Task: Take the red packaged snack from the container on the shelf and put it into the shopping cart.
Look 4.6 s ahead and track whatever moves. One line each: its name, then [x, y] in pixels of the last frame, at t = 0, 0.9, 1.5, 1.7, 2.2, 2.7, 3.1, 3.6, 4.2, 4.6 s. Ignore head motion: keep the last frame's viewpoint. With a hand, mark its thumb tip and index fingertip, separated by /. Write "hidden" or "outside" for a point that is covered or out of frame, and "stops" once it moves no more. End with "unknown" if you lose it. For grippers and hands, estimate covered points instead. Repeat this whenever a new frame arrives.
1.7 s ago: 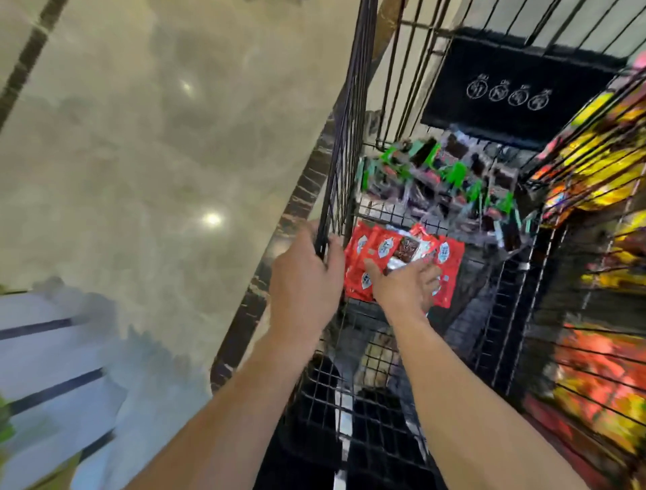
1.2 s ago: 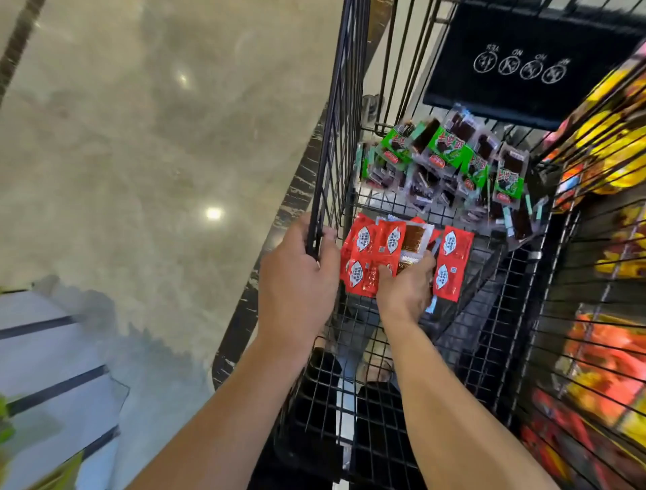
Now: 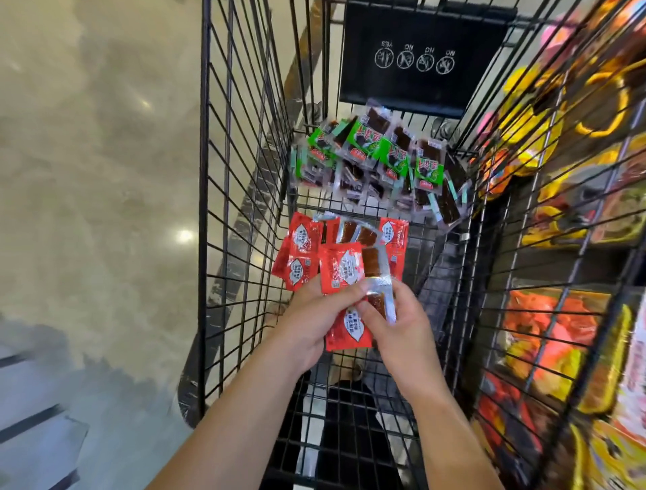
red snack packet bunch: [353, 293] [300, 287] [302, 286] [296, 284] [298, 285] [298, 290] [297, 289] [297, 290] [305, 290] [308, 290]
red snack packet: [394, 245] [398, 257] [318, 282] hidden hidden hidden hidden hidden hidden hidden
red and silver snack packet bunch: [355, 234] [355, 234] [355, 234] [355, 234] [349, 246] [346, 252] [336, 246] [336, 242] [371, 271] [412, 285]
left hand: [369, 285]/[366, 275] [310, 279]/[302, 272] [319, 273]/[312, 264] [308, 274]/[301, 267] [310, 274]/[302, 266] [310, 278]/[301, 270] [310, 278]/[301, 269] [310, 279]/[301, 270] [318, 280]/[306, 270] [323, 281]/[312, 270]
right hand: [359, 300]/[366, 274] [395, 261]/[403, 255] [323, 288]/[319, 268] [354, 260]/[361, 254] [350, 253]/[360, 264] [341, 260]/[363, 256] [329, 255]/[349, 253] [323, 255]/[345, 255] [373, 270]/[376, 270] [403, 275]/[409, 277]

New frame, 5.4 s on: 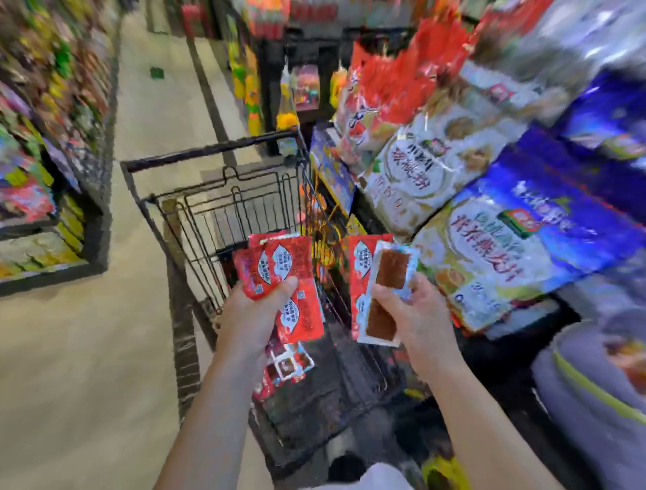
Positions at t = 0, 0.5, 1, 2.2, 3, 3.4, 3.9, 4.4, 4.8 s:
red snack packet bunch: [281, 286] [545, 406] outside outside outside outside outside hidden hidden
red and silver snack packet bunch: [382, 291] outside hidden outside outside hidden hidden hidden hidden
right hand: [374, 286]/[380, 280] outside unknown

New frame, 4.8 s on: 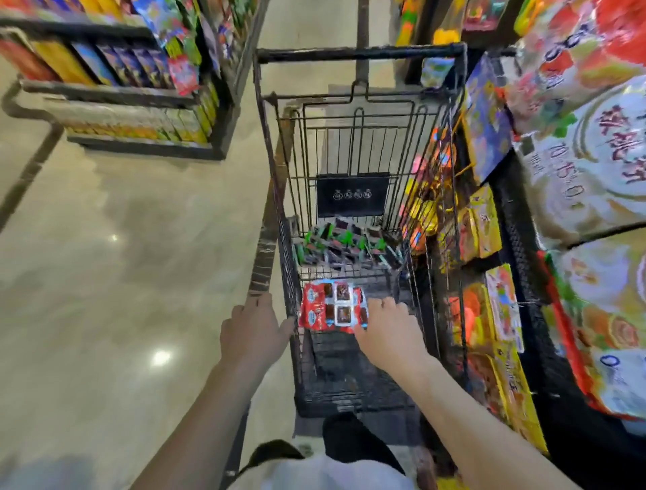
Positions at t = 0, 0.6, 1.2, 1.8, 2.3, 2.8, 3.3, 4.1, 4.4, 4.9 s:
red and silver snack packet bunch: [344, 304] [342, 300] [342, 303] [363, 303] [333, 330] [323, 336] [323, 334] [324, 333] [328, 325] [330, 334]
red and silver snack packets: hidden [347, 285] [347, 285] [347, 285] [347, 285] [344, 297] [341, 295] [349, 294] [336, 300] hidden
left hand: [292, 312]/[271, 296] [291, 276]/[280, 279] [287, 274]/[282, 272] [354, 291]/[336, 285] [336, 320]/[336, 316] [326, 323]/[325, 319] [325, 322]/[323, 318] [325, 319]/[325, 316] [331, 306]/[331, 311] [337, 322]/[331, 320]
right hand: [357, 321]/[371, 305] [343, 295]/[365, 299] [343, 305]/[348, 301] [365, 301]/[365, 295] [350, 312]/[352, 311] [345, 305]/[359, 303] [332, 306]/[353, 301] [359, 305]/[350, 303] [350, 320]/[342, 310] [341, 335]/[338, 323]

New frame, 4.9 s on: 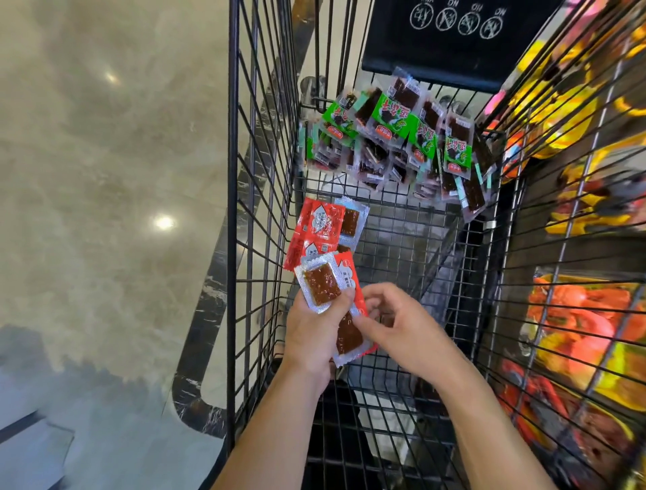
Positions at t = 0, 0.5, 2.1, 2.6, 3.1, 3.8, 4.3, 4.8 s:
red and silver snack packet bunch: [334, 306] [320, 316] hidden hidden hidden hidden hidden hidden
left hand: [352, 290]/[341, 280] [332, 292]/[319, 287] unknown
right hand: [354, 318]/[354, 296] [314, 233]/[365, 228] unknown

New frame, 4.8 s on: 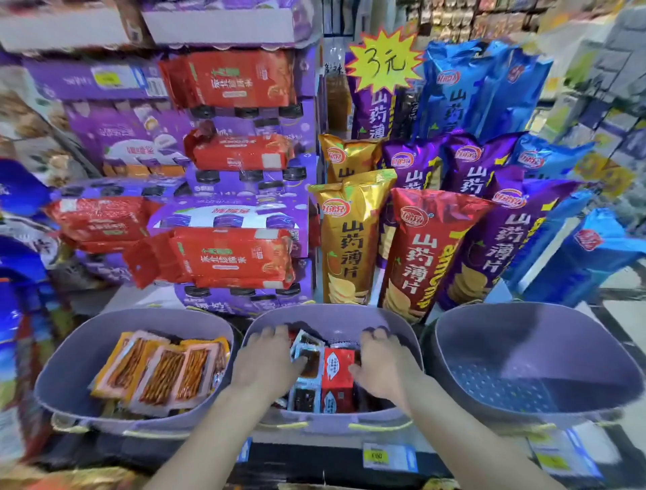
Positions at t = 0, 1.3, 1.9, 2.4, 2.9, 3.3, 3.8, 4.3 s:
left hand: [303, 354]/[282, 327] outside outside outside outside outside outside outside
right hand: [351, 362]/[366, 336] outside outside outside outside outside outside outside

